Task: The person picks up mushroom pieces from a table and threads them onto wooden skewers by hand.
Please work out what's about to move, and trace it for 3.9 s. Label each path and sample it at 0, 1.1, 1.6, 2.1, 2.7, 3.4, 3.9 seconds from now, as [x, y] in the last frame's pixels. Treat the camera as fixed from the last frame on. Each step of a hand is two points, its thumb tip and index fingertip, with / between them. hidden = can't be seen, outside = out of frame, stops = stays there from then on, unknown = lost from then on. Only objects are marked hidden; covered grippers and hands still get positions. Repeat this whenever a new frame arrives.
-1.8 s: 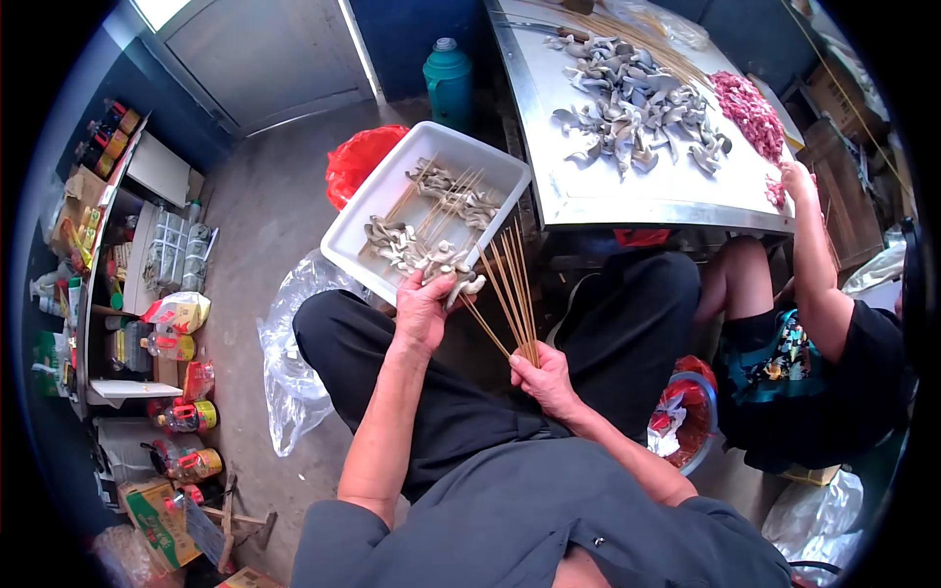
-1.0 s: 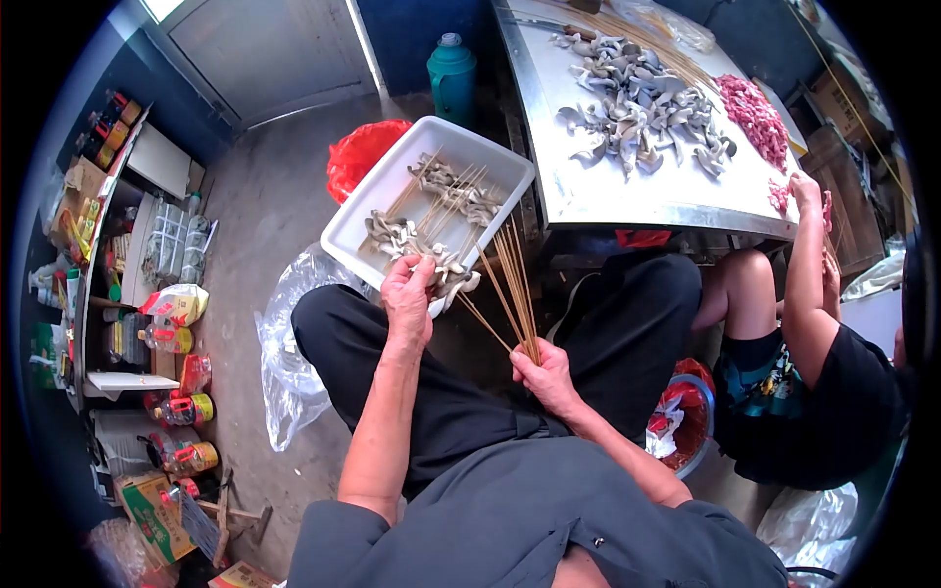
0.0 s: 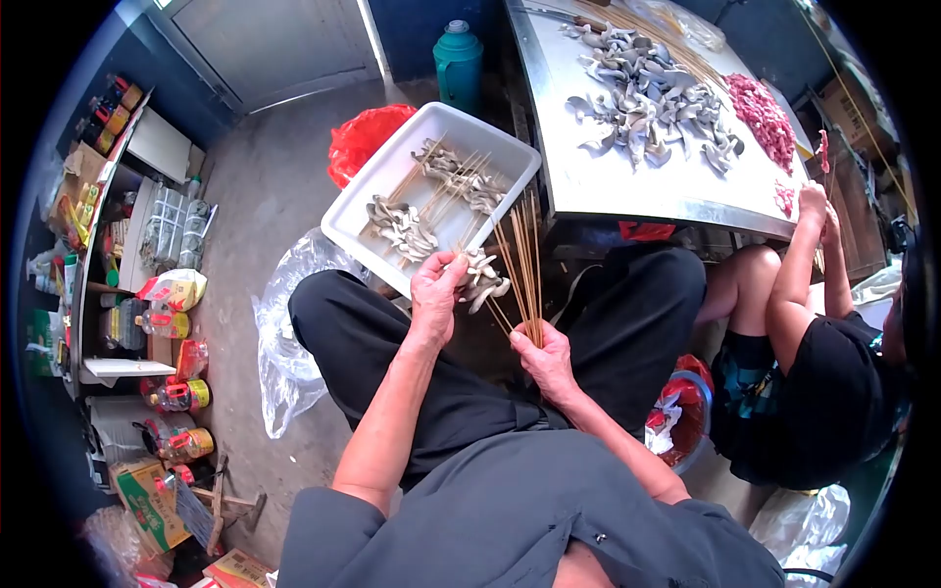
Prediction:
bundle of wooden skewers: [528, 275] [530, 273] [524, 265] [507, 274] [522, 290] [546, 283] [546, 284]
mushroom skewer: [482, 281] [386, 202] [440, 251] [440, 251] [457, 238] hidden hidden
left hand: [461, 258]/[462, 256] [368, 213]/[366, 204] [442, 255]/[426, 249] [444, 247]/[424, 242] [468, 139]/[466, 145] [635, 94]/[633, 89] [615, 105]/[614, 103]
right hand: [515, 334]/[515, 337] [530, 320]/[519, 326] [526, 312]/[512, 321] [518, 317]/[503, 328] [532, 339]/[525, 338] [547, 339]/[549, 337] [545, 338]/[546, 341]

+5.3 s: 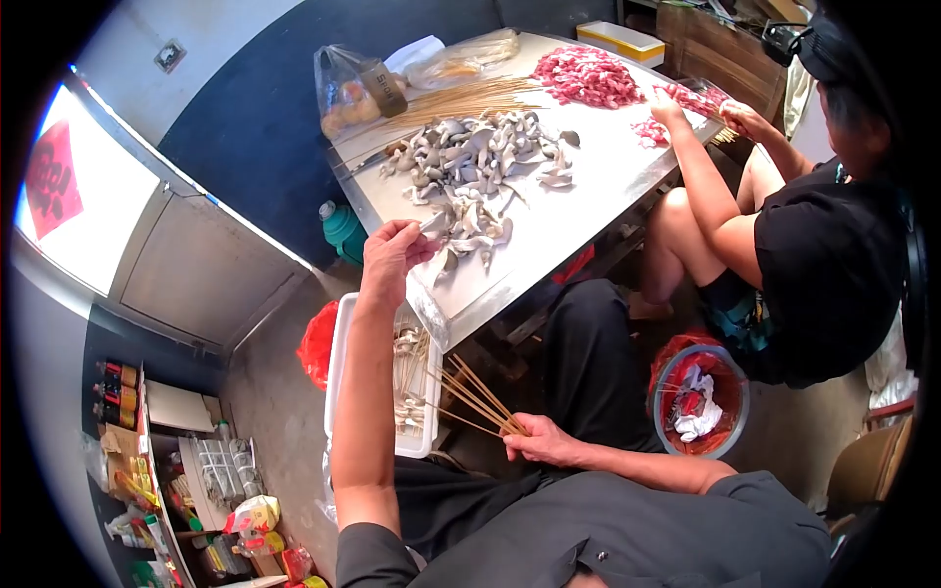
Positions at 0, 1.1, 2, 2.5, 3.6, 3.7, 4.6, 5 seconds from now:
bundle of wooden skewers: [481, 400] [485, 401] [507, 358] [508, 346] [534, 328] [534, 328] [519, 335] [545, 317]
mushroom skewer: hidden hidden [468, 374] [470, 355] [494, 334] [494, 333] [481, 346] [504, 321]
oyster mushroom piece: hidden hidden [423, 291] [426, 308] [496, 337] [496, 336] [481, 347] [507, 322]
oyster mushroom piece: hidden hidden hidden hidden [438, 251] [437, 268] [440, 308] [498, 311]
left hand: [415, 223]/[419, 226] [479, 238]/[481, 235] [408, 280]/[411, 281] [411, 307]/[414, 306] [438, 258]/[435, 238] [433, 267]/[429, 253] [443, 311]/[439, 300] [457, 287]/[458, 276]
right hand: [505, 440]/[506, 439] [510, 442]/[510, 445] [519, 412]/[515, 412] [514, 399]/[511, 399] [530, 383]/[528, 385] [529, 383]/[526, 385] [517, 391]/[515, 392] [533, 373]/[532, 373]

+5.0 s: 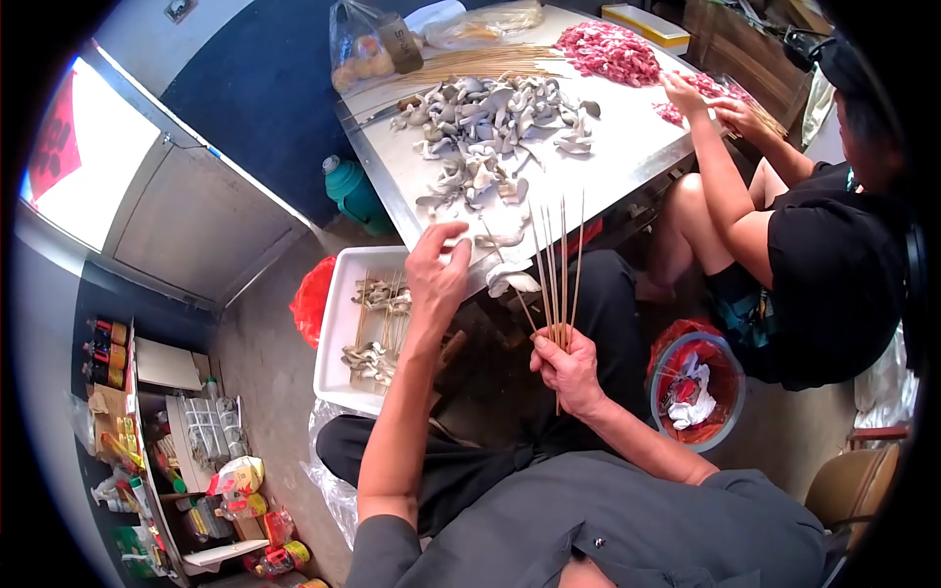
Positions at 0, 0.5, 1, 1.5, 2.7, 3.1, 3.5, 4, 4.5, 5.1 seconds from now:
bundle of wooden skewers: [556, 282] [546, 286] [536, 290] [534, 291] [532, 288] [532, 292] [532, 297] [551, 276] [550, 282] [540, 288]
mushroom skewer: [513, 282] [503, 289] [493, 296] [488, 299] [485, 295] [484, 298] [484, 302] [503, 273] [502, 279] [495, 290]
oyster mushroom piece: [516, 284] [508, 293] [499, 302] [496, 306] [495, 304] [495, 308] [496, 312] [514, 285] [513, 292] [505, 302]
oyster mushroom piece: [507, 272] [497, 281] [487, 291] [482, 295] hidden hidden hidden hidden hidden hidden
oyster mushroom piece: hidden [468, 224] [459, 240] [455, 240] [473, 287] hidden hidden hidden hidden hidden
oyster mushroom piece: hidden hidden hidden hidden [434, 230] [447, 250] [457, 292] [492, 262] [492, 269] hidden
oyster mushroom piece: hidden hidden hidden hidden hidden hidden hidden hidden [452, 191] [471, 248]
left hand: [467, 243]/[468, 231] [465, 231]/[461, 228] [447, 242]/[452, 236] [443, 243]/[443, 242] [429, 227]/[426, 224] [446, 250]/[437, 244] [453, 262]/[450, 260] [472, 182]/[477, 165] [452, 189]/[449, 184] [465, 254]/[467, 246]

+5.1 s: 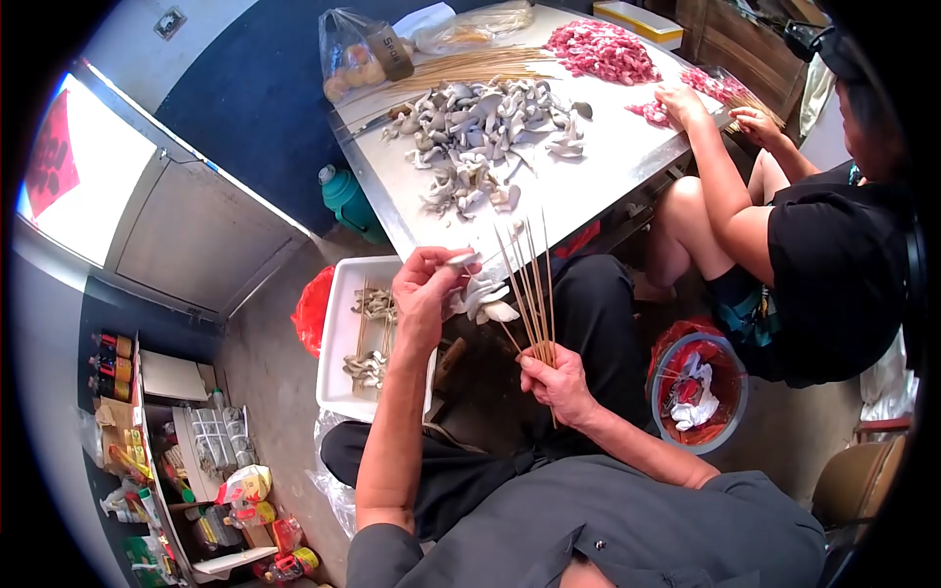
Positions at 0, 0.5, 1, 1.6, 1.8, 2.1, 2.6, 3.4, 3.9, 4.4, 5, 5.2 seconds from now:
bundle of wooden skewers: [534, 297] [536, 292] [535, 293] [533, 297] [535, 297] [536, 297] [536, 300] [551, 289] [540, 295] [537, 297] [540, 296] [540, 275]
mushroom skewer: [488, 300] [486, 292] [485, 293] [480, 297] [482, 297] [482, 297] [482, 302] [498, 284] [486, 293] [482, 298] [515, 334] [511, 313]
oyster mushroom piece: [498, 312] [499, 305] [498, 306] [495, 312] [497, 312] [497, 312] [498, 318] [510, 300] [499, 309] [496, 315] [526, 355] [523, 333]
oyster mushroom piece: [462, 260] [473, 277] [472, 278] hidden hidden hidden hidden hidden hidden hidden hidden hidden
oyster mushroom piece: hidden hidden [408, 198] [454, 246] [456, 248] [453, 249] [468, 269] [485, 265] hidden hidden hidden hidden
oyster mushroom piece: hidden hidden hidden hidden hidden hidden hidden [454, 194] [455, 250] [466, 267] [508, 315] [501, 291]
left hand: [456, 266]/[457, 258] [445, 180]/[438, 177] [420, 193]/[415, 187] [441, 246]/[443, 239] [440, 252]/[442, 245] [436, 255]/[438, 249] [456, 269]/[453, 268] [459, 193]/[454, 194] [447, 241]/[451, 237] [461, 264]/[456, 260] [507, 310]/[500, 308] [500, 289]/[493, 285]
right hand: [526, 359]/[523, 359] [528, 352]/[525, 353] [526, 353]/[521, 354] [524, 359]/[520, 358] [525, 359]/[522, 359] [525, 358]/[522, 358] [526, 362]/[523, 361] [536, 349]/[531, 350] [529, 356]/[524, 356] [527, 360]/[523, 362] [524, 351]/[521, 356] [523, 331]/[519, 337]

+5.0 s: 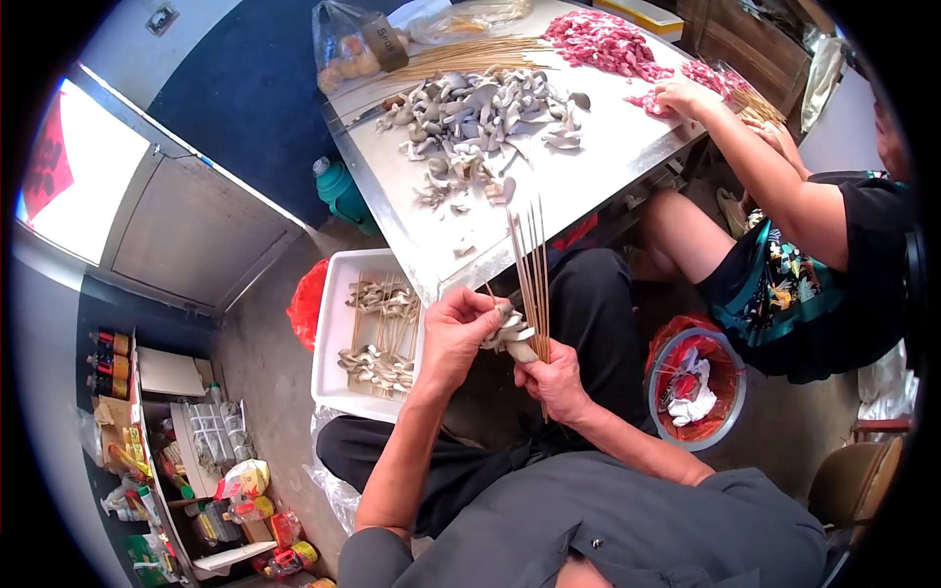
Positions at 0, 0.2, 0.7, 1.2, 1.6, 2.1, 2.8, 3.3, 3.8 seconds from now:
bundle of wooden skewers: [535, 291] [535, 270] [561, 268] [557, 273] [545, 277] [541, 279] stops
mushroom skewer: [509, 331] [505, 309] [522, 294] [518, 300] [507, 309] [503, 312] stops
oyster mushroom piece: [520, 351] [517, 329] [536, 319] [533, 325] [523, 332] [520, 335] [515, 335] [514, 337] [514, 343]
oyster mushroom piece: [501, 312] [495, 287] [510, 274] [505, 280] hidden hidden hidden hidden hidden
oyster mushroom piece: hidden hidden [508, 183] [486, 188] [480, 246] [480, 260] [459, 251] [478, 263] [481, 274]
left hand: [500, 306]/[494, 304] [494, 284]/[486, 280] [509, 195]/[499, 191] [475, 194]/[475, 195] [469, 239]/[475, 238] [479, 261]/[484, 249] [465, 248]/[462, 239] [474, 263]/[468, 257] [469, 286]/[467, 275]
right hand: [518, 348]/[516, 353] [518, 328]/[513, 333] [538, 322]/[535, 327] [536, 327]/[532, 330] [527, 333]/[522, 335] [522, 335]/[519, 340] [519, 335]/[515, 338] stops

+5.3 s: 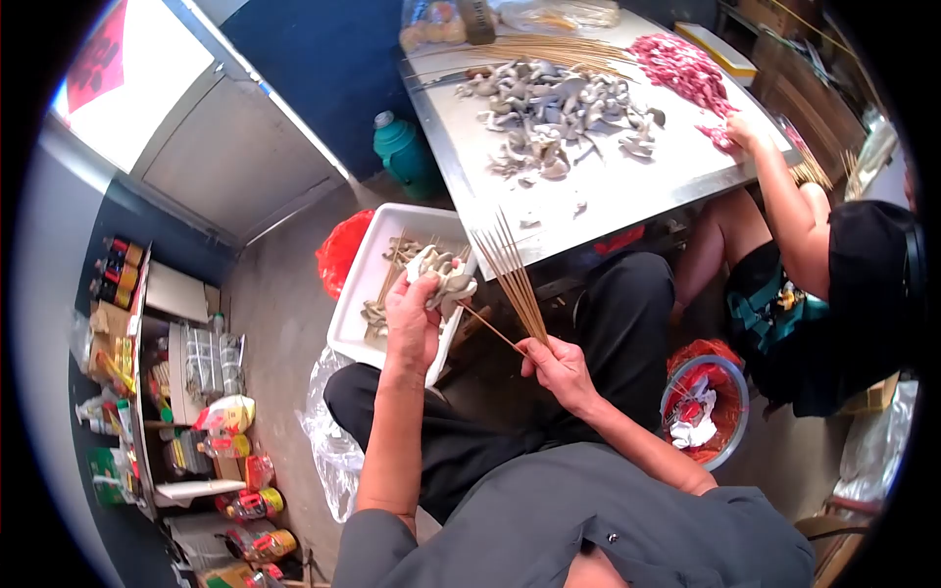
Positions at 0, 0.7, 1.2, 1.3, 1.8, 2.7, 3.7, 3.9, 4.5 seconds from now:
bundle of wooden skewers: [519, 291] [503, 337] [480, 354] [482, 353] [485, 350] [497, 344] [502, 337] [500, 336] [501, 346]
mushroom skewer: [444, 279] [386, 332] [382, 337] [385, 336] [384, 334] [413, 334] [425, 331] [423, 333] [431, 345]
left hand: [432, 278]/[438, 255] [390, 333]/[385, 315] [391, 341]/[382, 323] [392, 340]/[383, 323] [390, 337]/[384, 320] [421, 341]/[417, 322] [410, 333]/[411, 319] [399, 328]/[405, 319] [411, 336]/[413, 329]
right hand: [532, 343]/[519, 350] [517, 390]/[513, 387] [496, 408]/[504, 413] [497, 405]/[505, 413] [498, 403]/[502, 408] [505, 397]/[509, 402] [507, 391]/[510, 396] [506, 392]/[509, 397] [507, 401]/[511, 404]

